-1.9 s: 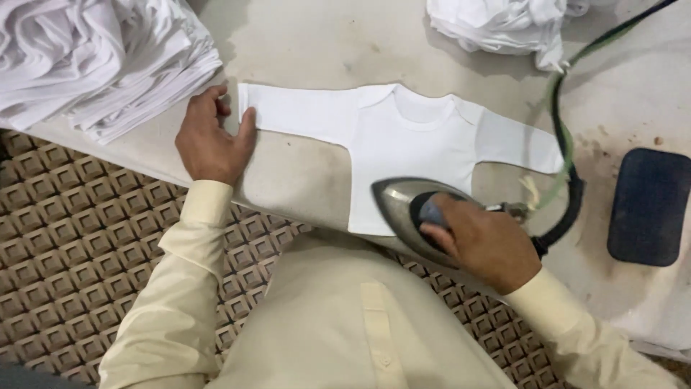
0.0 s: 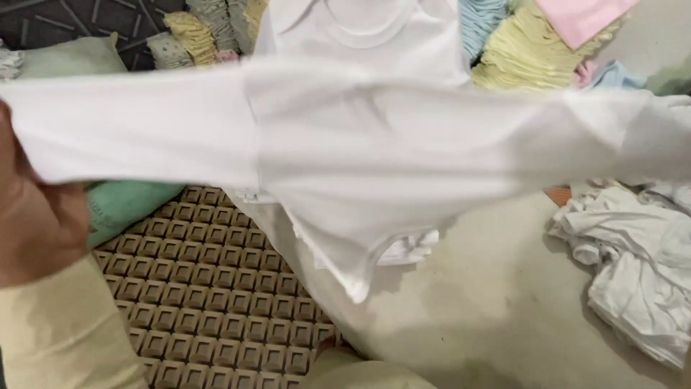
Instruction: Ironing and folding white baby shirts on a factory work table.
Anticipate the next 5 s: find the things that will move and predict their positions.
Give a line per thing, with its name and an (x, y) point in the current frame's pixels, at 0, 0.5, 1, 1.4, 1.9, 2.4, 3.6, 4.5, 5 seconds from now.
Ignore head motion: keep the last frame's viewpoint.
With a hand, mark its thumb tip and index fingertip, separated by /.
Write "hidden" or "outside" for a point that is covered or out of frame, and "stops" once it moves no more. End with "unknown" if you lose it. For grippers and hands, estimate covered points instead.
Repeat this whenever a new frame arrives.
white baby shirt: (356, 157) (368, 129) (368, 129) (368, 129) (368, 129) (368, 129) (368, 129) hidden hidden
left hand: (13, 118)/(22, 93) (261, 149)/(274, 116) (234, 301)/(248, 271) (339, 370)/(334, 367) outside outside outside outside (492, 304)/(488, 294)

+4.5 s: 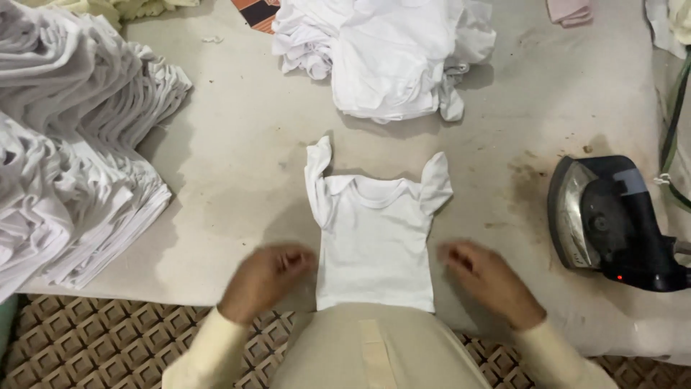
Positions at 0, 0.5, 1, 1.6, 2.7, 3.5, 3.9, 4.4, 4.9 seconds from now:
white baby shirt: (375, 238) (371, 231) (362, 231) (357, 229) (353, 244) (367, 244) (381, 242) (383, 239) (378, 235)
left hand: (304, 255)/(311, 245) (244, 187)/(240, 179) (239, 208)/(227, 211) (230, 206)/(224, 213) (231, 226)/(179, 202) (364, 308)/(352, 269) (387, 198)/(396, 183) (391, 186)/(389, 183) (386, 185)/(391, 172)
right hand: (446, 258)/(442, 256) (483, 190)/(490, 176) (386, 220)/(382, 209) (357, 187)/(363, 185) (338, 221)/(331, 209) (423, 284)/(424, 275) (489, 187)/(494, 190) (491, 192)/(497, 194) (486, 195)/(497, 199)

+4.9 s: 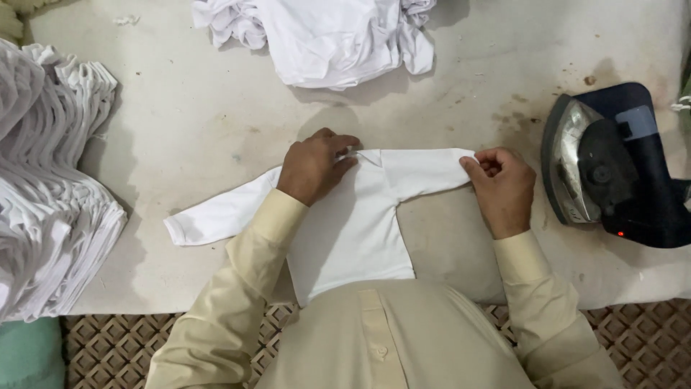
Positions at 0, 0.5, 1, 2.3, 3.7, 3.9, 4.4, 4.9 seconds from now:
black steam iron: (608, 171) (608, 171) (608, 171) (608, 171) (608, 171) (608, 171) (608, 171) (569, 169)
white baby shirt: (348, 221) (348, 218) (339, 213) (335, 214) (336, 212) (337, 210) (336, 214) (329, 209)
left hand: (350, 164)/(354, 147) (349, 156)/(345, 151) (394, 185)/(374, 148) (401, 185)/(375, 145) (412, 180)/(389, 140) stops
right hand: (465, 158)/(479, 160) (475, 153)/(487, 159) (478, 152)/(487, 157) (439, 173)/(461, 160) (476, 157)/(471, 138) (469, 155)/(479, 128) (448, 168)/(469, 130) (577, 159)/(598, 131)

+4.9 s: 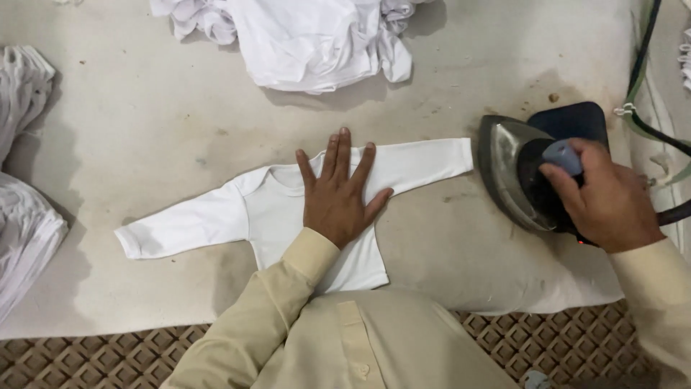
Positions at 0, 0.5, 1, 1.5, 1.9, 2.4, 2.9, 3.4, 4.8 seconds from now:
black steam iron: (537, 178) (360, 187) (284, 211) (196, 231) (87, 292) (246, 293) (218, 350) (351, 314) hidden
white baby shirt: (308, 216) (304, 229) (308, 246) (314, 241) (282, 266) (266, 254) (281, 234) (298, 245) outside
left hand: (392, 190)/(372, 144) (371, 279)/(367, 272) (129, 247)/(100, 243) (126, 258)/(116, 236) (61, 273)/(51, 271) (113, 260)/(88, 261) (113, 262)/(90, 251) (114, 259)/(88, 253) outside
right hand: (549, 172)/(568, 146) (344, 175)/(354, 147) (292, 195)/(291, 162) (205, 234)/(200, 205) (69, 279)/(88, 246) (256, 240)/(286, 212) (240, 321)/(261, 287) (374, 257)/(393, 240) (315, 81)/(329, 86)

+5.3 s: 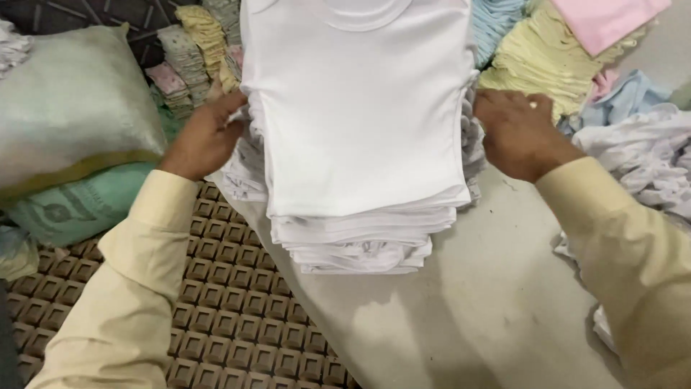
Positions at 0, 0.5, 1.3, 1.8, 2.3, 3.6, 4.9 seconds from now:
white baby shirt: (362, 108) (349, 164) stops
left hand: (236, 115)/(256, 81) (237, 70)/(240, 26) (284, 142)/(270, 121) (214, 141)/(256, 113) (378, 363)/(379, 358) outside outside
right hand: (504, 129)/(472, 97) (428, 50)/(421, 9) (436, 162)/(444, 144) (466, 214)/(483, 181) outside outside outside

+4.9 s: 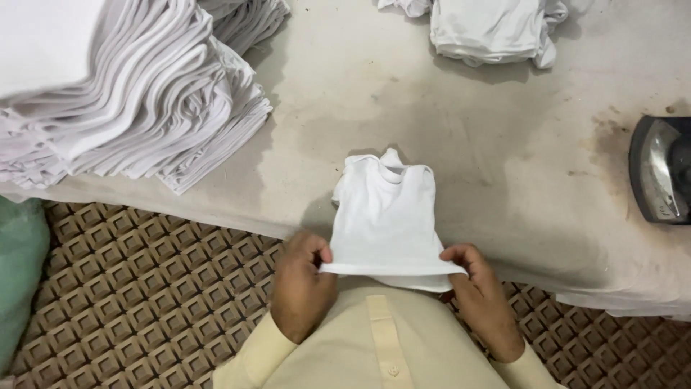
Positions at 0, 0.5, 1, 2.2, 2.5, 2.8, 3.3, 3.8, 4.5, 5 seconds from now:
white baby shirt: (387, 221) (425, 196) (441, 239) (460, 163) (460, 154) (452, 163) (463, 146) (459, 152) (460, 155) (458, 159)
left hand: (322, 265)/(324, 265) (316, 220)/(332, 182) (378, 178)/(404, 170) (364, 114)/(361, 116) (367, 121)/(356, 120) (364, 116)/(357, 122) (359, 106)/(359, 113) (379, 119)/(373, 125) (390, 114)/(389, 123) (383, 110)/(388, 121)
right hand: (451, 269)/(441, 258) (523, 236)/(505, 195) (576, 213)/(545, 219) (570, 117)/(575, 101) (464, 140)/(459, 130) (424, 117)/(422, 107) (404, 133)/(404, 130) (394, 110)/(389, 122) (399, 116)/(395, 122) (412, 120)/(402, 116)

